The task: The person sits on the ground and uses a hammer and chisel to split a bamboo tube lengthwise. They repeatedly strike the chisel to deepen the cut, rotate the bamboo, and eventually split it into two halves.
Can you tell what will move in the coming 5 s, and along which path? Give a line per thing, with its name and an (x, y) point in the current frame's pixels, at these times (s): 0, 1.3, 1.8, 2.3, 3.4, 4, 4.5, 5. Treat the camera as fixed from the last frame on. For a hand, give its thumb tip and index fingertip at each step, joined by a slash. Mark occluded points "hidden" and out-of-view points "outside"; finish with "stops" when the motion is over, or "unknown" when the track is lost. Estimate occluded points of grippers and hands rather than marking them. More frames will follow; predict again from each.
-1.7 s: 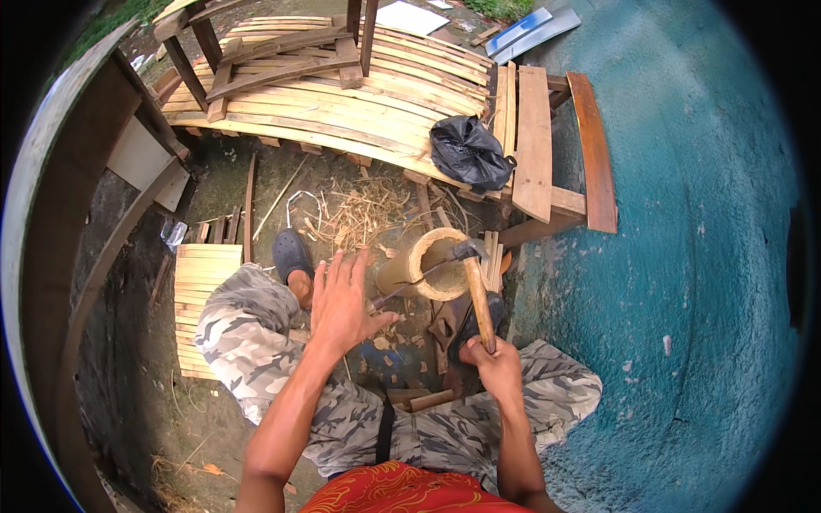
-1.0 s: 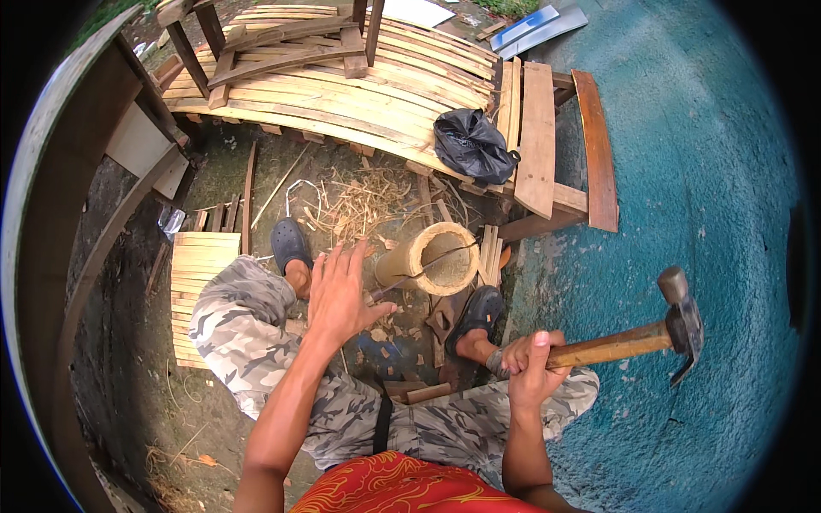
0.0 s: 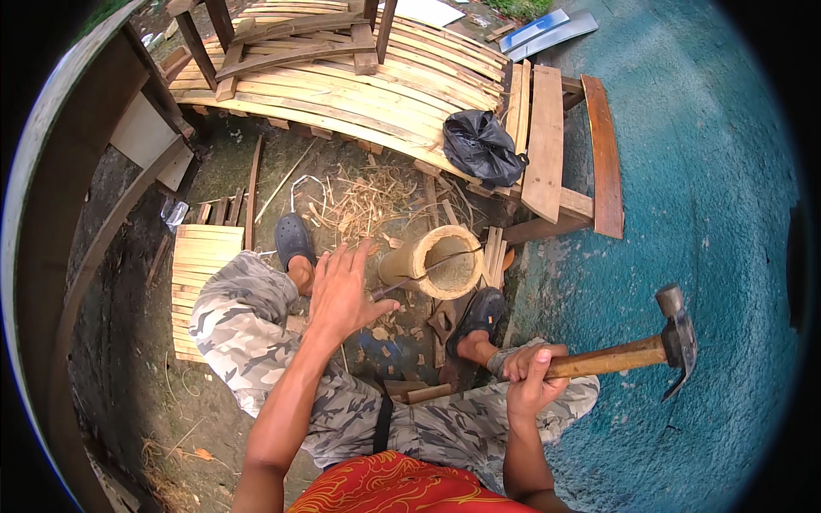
claw hammer with wooden handle: (629, 355) (460, 294) (467, 291) (466, 292) (423, 304) (421, 308) (423, 319) (430, 320)
long splitting blade (chisel) with wooden handle: (400, 285) (406, 276) (411, 276) (409, 274) (386, 281) (381, 279) (385, 280) (391, 270)
left hand: (393, 305)/(364, 239) (386, 266)/(365, 239) (384, 263)/(367, 245) (380, 254)/(366, 240) (341, 237)/(331, 221) (347, 235)/(337, 220) (348, 236)/(340, 221) (356, 230)/(346, 221)
right hand: (535, 350)/(518, 363) (455, 343)/(459, 360) (471, 336)/(472, 353) (473, 334)/(475, 348) (434, 354)/(445, 360) (428, 361)/(437, 362) (422, 362)/(429, 364) (425, 349)/(431, 355)

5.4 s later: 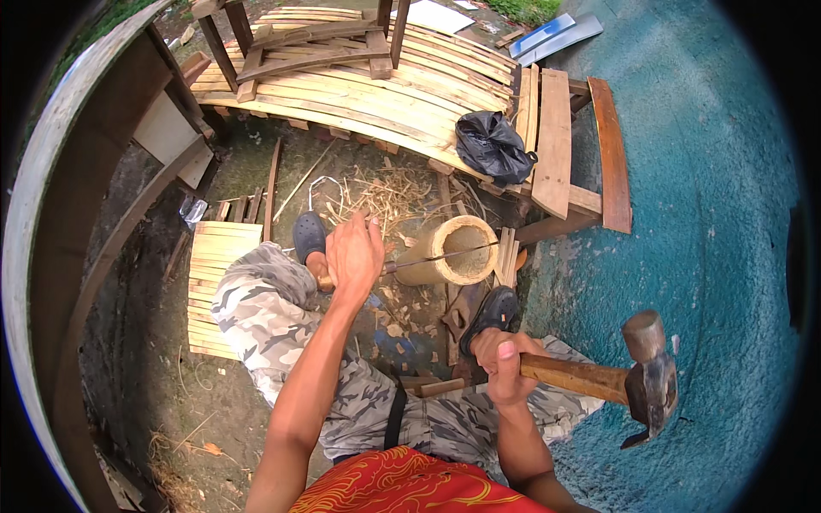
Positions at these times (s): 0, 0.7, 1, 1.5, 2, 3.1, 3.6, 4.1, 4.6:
claw hammer with wooden handle: (593, 381) (442, 303) (615, 349) (433, 316) (461, 307) (461, 309) (654, 386) (461, 319) (564, 359)
right hand: (486, 343)/(484, 365) (434, 330)/(444, 346) (498, 310)/(497, 339) (424, 340)/(430, 352) (451, 330)/(454, 343) (452, 336)/(458, 347) (564, 330)/(555, 350) (450, 341)/(457, 356) (486, 321)/(493, 341)

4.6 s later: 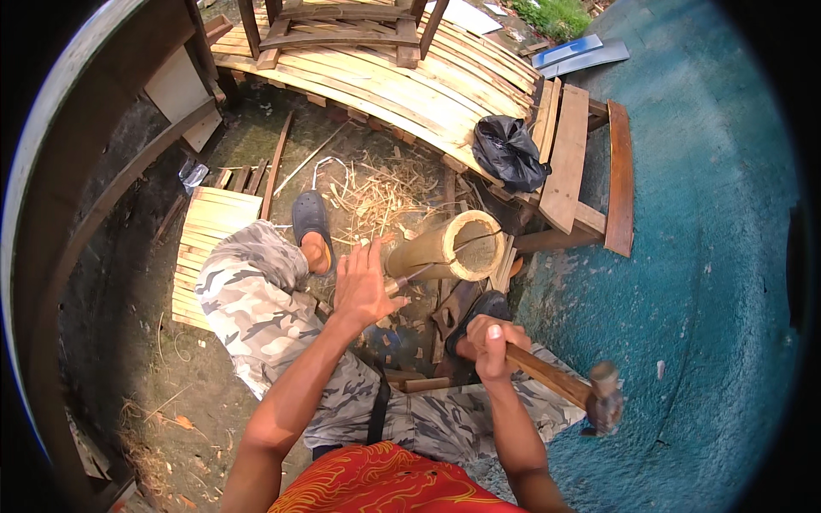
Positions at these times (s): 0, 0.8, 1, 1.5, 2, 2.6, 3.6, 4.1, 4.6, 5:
claw hammer with wooden handle: (554, 378) (549, 329) (487, 339) (479, 324) (512, 362) (488, 300) (553, 340) (463, 323) (550, 388) (456, 330)
left hand: (403, 302)/(374, 238) (415, 307)/(390, 248) (409, 302)/(384, 244) (412, 300)/(388, 261) (403, 304)/(383, 283) (403, 302)/(382, 280) (405, 298)/(392, 274) (407, 297)/(393, 270) (405, 297)/(392, 269) (406, 294)/(391, 264)
right hand: (482, 329)/(485, 350) (480, 325)/(485, 345) (461, 340)/(466, 353) (464, 346)/(466, 353) (469, 335)/(476, 351) (475, 319)/(480, 335) (499, 333)/(502, 351) (458, 340)/(460, 347) (481, 329)/(481, 345) (454, 340)/(458, 343)

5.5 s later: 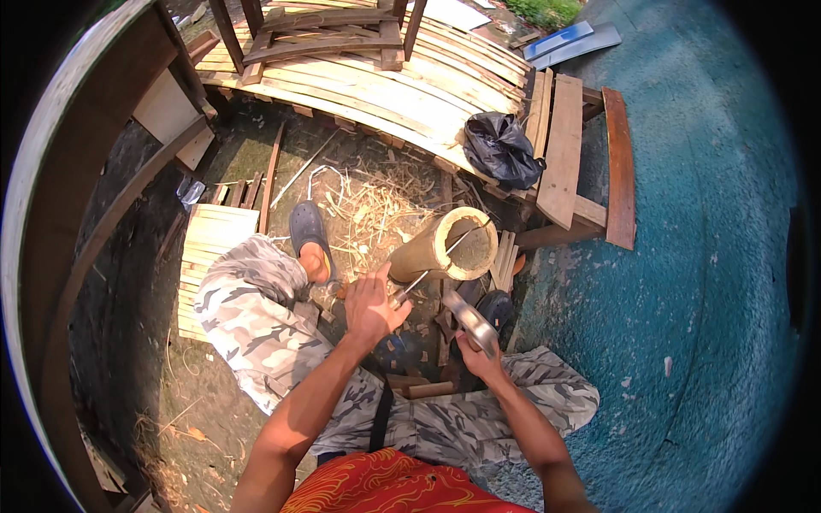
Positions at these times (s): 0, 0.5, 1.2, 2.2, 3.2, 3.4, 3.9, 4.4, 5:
claw hammer with wooden handle: (472, 333) (454, 299) (451, 318) (504, 320) (457, 329) (460, 336) (447, 330) (539, 390) (489, 357)
right hand: (463, 335)/(469, 349) (456, 325)/(459, 328) (456, 337)/(458, 339) (469, 315)/(470, 321) (457, 342)/(463, 348) (458, 349)/(463, 352) (445, 339)/(451, 348) (470, 329)/(477, 344) (452, 332)/(458, 344)

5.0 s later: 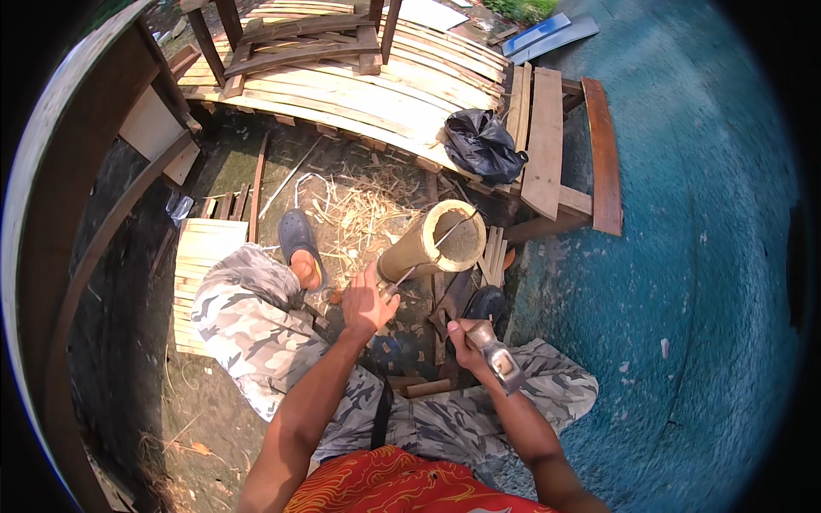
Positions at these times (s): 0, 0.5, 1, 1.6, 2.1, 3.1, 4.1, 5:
claw hammer with wooden handle: (485, 349) (512, 365) (500, 355) (511, 291) (495, 262) (496, 258) (488, 246) (578, 267)
long splitting blade (chisel) with wooden handle: (405, 274) (406, 275) (404, 273) (407, 257) (408, 252) (397, 246) (382, 256) (375, 245)
thick bamboo tube: (439, 241) (439, 241) (439, 241) (441, 246) (448, 243) (448, 239) (443, 247) (499, 216)
left hand: (396, 300)/(370, 262) (396, 298)/(369, 262) (392, 302)/(368, 264) (382, 287)/(367, 286) (381, 284)/(367, 278) (374, 285)/(365, 281) (369, 289)/(357, 291) (381, 287)/(372, 297)
right hand: (446, 326)/(453, 338) (460, 329)/(467, 345) (452, 326)/(456, 332) (496, 308)/(496, 321) (496, 283)/(496, 291) (504, 290)/(506, 297) (488, 278)/(487, 290) (557, 291)/(545, 306)

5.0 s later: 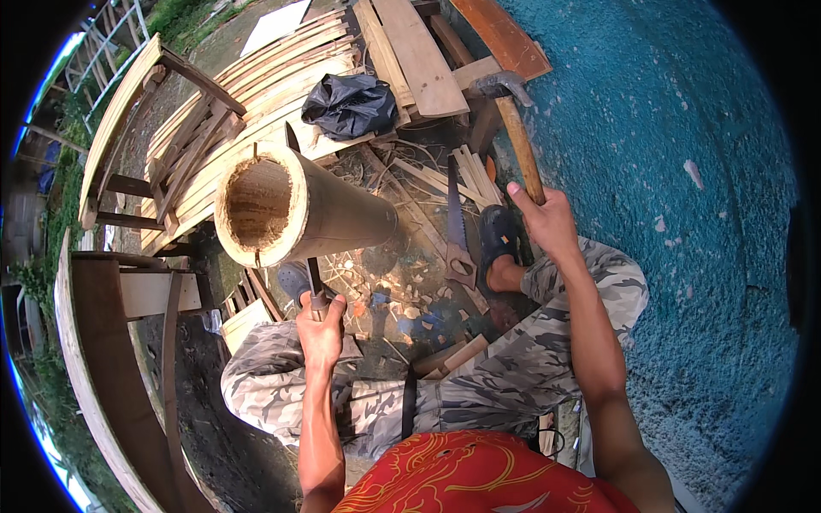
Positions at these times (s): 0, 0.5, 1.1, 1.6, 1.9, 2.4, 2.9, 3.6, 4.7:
claw hammer with wooden handle: (520, 144) (496, 153) (508, 148) (491, 163) (472, 181) (455, 231) (473, 221) (452, 204) (445, 185)
long splitting blade (chisel) with wooden handle: (312, 269) (365, 275) (348, 279) (370, 265) (370, 269) (372, 273) (377, 273) (362, 265) (366, 271)
thick bamboo tube: (301, 208) (361, 231) (335, 229) (357, 243) (356, 245) (351, 254) stops
left hand: (341, 298)/(340, 311) (379, 307)/(375, 319) (370, 317)/(364, 330) (383, 310)/(381, 311) (372, 316)/(366, 325) (372, 323)/(368, 325) (374, 321)/(369, 321) (368, 314)/(363, 324) (370, 323)/(364, 332)
right hand: (510, 187)/(516, 210) (497, 197)/(511, 218) (504, 192)/(517, 216) (495, 202)/(509, 215) (478, 217)/(494, 228) (454, 248)/(464, 248) (471, 239)/(473, 235) (474, 237)/(483, 240) (449, 224)/(461, 230)

